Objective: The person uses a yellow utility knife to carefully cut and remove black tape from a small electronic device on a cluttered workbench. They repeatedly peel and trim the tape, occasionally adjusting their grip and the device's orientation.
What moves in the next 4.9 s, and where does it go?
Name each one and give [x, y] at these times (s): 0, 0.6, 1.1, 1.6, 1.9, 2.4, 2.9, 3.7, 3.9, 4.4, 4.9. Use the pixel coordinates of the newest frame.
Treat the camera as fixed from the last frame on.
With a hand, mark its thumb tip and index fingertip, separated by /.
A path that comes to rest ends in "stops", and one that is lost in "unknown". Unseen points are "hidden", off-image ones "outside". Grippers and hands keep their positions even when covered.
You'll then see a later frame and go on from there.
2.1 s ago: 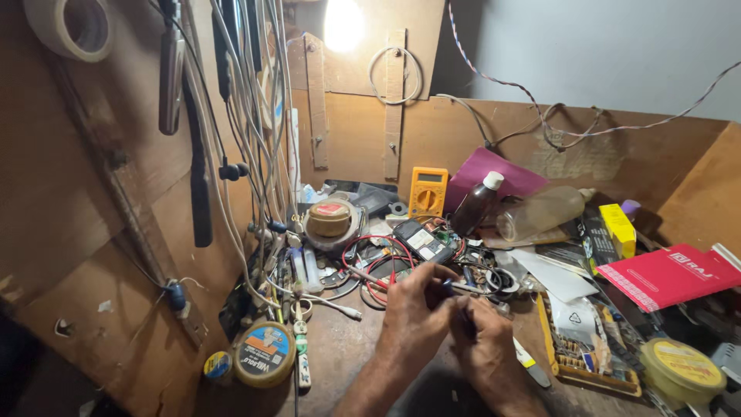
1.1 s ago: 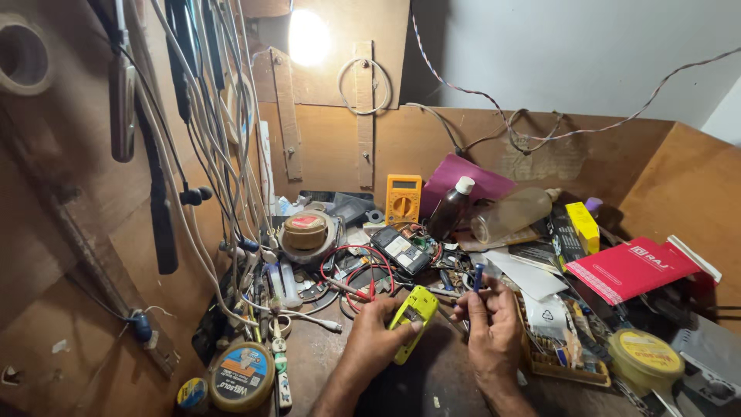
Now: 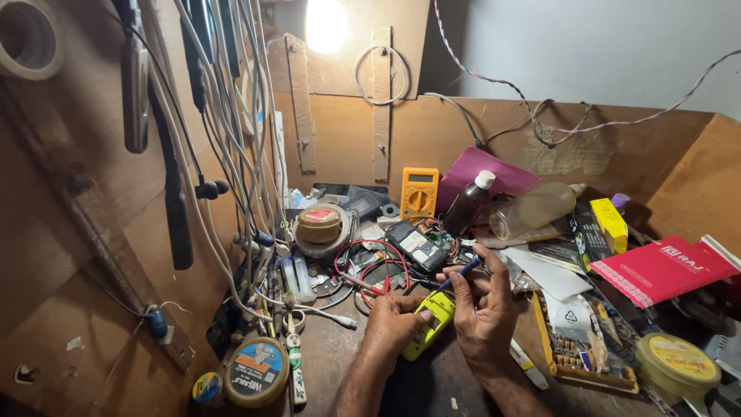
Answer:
blue precision screwdriver: [463, 271] [444, 271] [444, 274] [442, 264] [443, 262] [443, 260] [437, 261] [440, 273] [441, 271] [436, 275] [434, 277]
right hand: [454, 275]/[475, 245] [428, 285]/[448, 249] [433, 285]/[451, 244] [427, 278]/[446, 238] [431, 274]/[444, 238] [435, 262]/[446, 235] [434, 262]/[439, 226] [442, 273]/[444, 237] [430, 273]/[438, 244] [425, 273]/[433, 246] [429, 274]/[431, 241]

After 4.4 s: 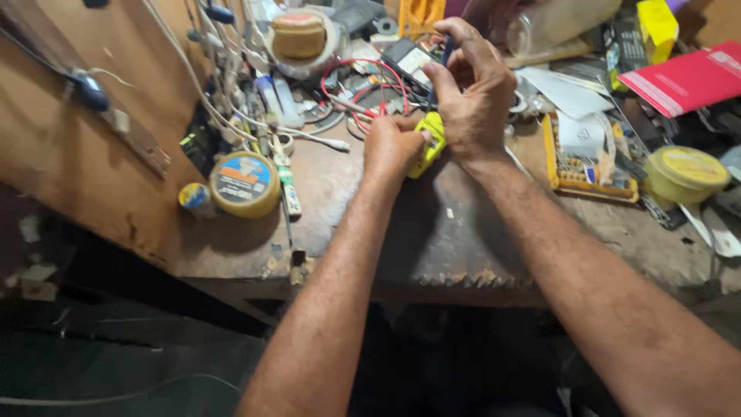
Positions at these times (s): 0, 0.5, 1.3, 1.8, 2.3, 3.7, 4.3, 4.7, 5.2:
blue precision screwdriver: [442, 67] [441, 61] [448, 47] [488, 51] [469, 89] [471, 91] [430, 104] [433, 101] [520, 113]
right hand: [429, 68]/[442, 21] [434, 64]/[441, 5] [441, 66]/outside [479, 64]/[520, 1] [453, 94]/[455, 84] [453, 101]/[459, 104] [438, 122]/[445, 112] [435, 120]/[448, 115] [521, 130]/[535, 129]

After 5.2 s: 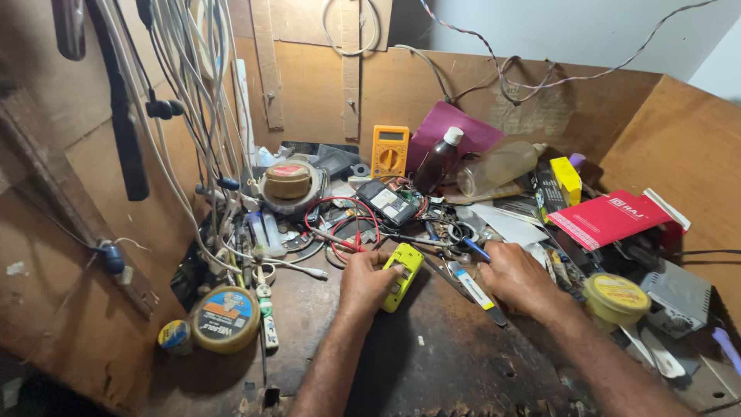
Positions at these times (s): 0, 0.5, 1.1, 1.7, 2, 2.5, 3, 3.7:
yellow-green mobile phone: [398, 276] [396, 270] [404, 272] [407, 277] [407, 278] [407, 284] stops
blue precision screwdriver: [478, 250] [462, 246] [454, 267] [490, 282] [449, 260] [459, 237] [423, 208] [409, 218]
left hand: [402, 269]/[399, 263] [390, 248]/[403, 253] [385, 249]/[395, 228] [391, 253]/[404, 233] [395, 253]/[406, 239] [406, 260]/[405, 243] [411, 263]/[413, 248] [411, 265]/[411, 247]
right hand: [481, 264]/[493, 263] [469, 252]/[474, 254] [447, 267]/[455, 254] [414, 251]/[411, 234] [460, 260]/[467, 258] [464, 251]/[469, 248] [418, 213]/[434, 176] [400, 232]/[413, 193]

